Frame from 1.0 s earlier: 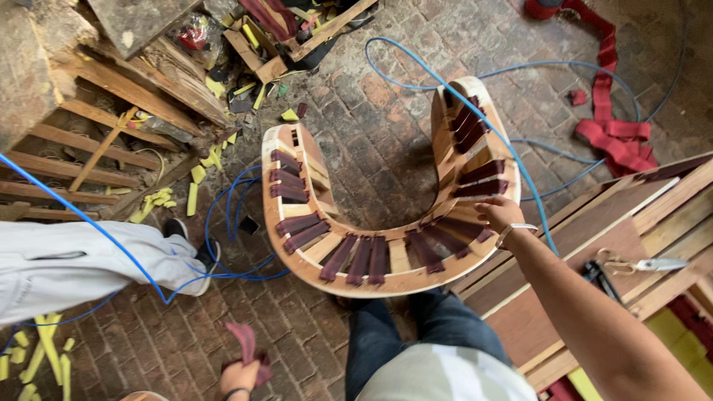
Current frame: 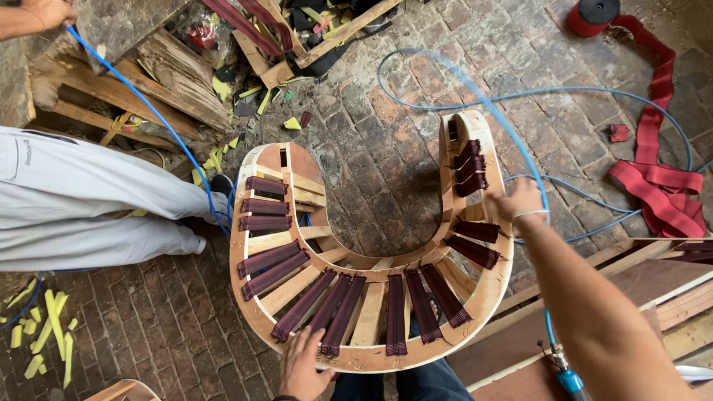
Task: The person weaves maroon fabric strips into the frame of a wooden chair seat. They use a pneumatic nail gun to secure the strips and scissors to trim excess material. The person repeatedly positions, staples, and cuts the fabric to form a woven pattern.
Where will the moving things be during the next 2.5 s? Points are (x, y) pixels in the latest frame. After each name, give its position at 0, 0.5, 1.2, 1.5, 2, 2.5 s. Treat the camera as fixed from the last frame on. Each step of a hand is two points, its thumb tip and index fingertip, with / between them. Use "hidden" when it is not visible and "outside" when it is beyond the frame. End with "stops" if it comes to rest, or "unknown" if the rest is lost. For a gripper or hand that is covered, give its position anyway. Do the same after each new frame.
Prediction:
U-shaped wooden chair frame with maroon webbing: (373, 292) (369, 293) (291, 318) (242, 348) (246, 372) (246, 366)
left hand: (331, 374)/(316, 326) (346, 385)/(332, 336) outside/(281, 384) (237, 375)/(248, 355) outside outside
right hand: (490, 195)/(523, 178) (485, 209)/(490, 203) (316, 310)/(354, 267) outside/(249, 359) outside/(288, 400) outside

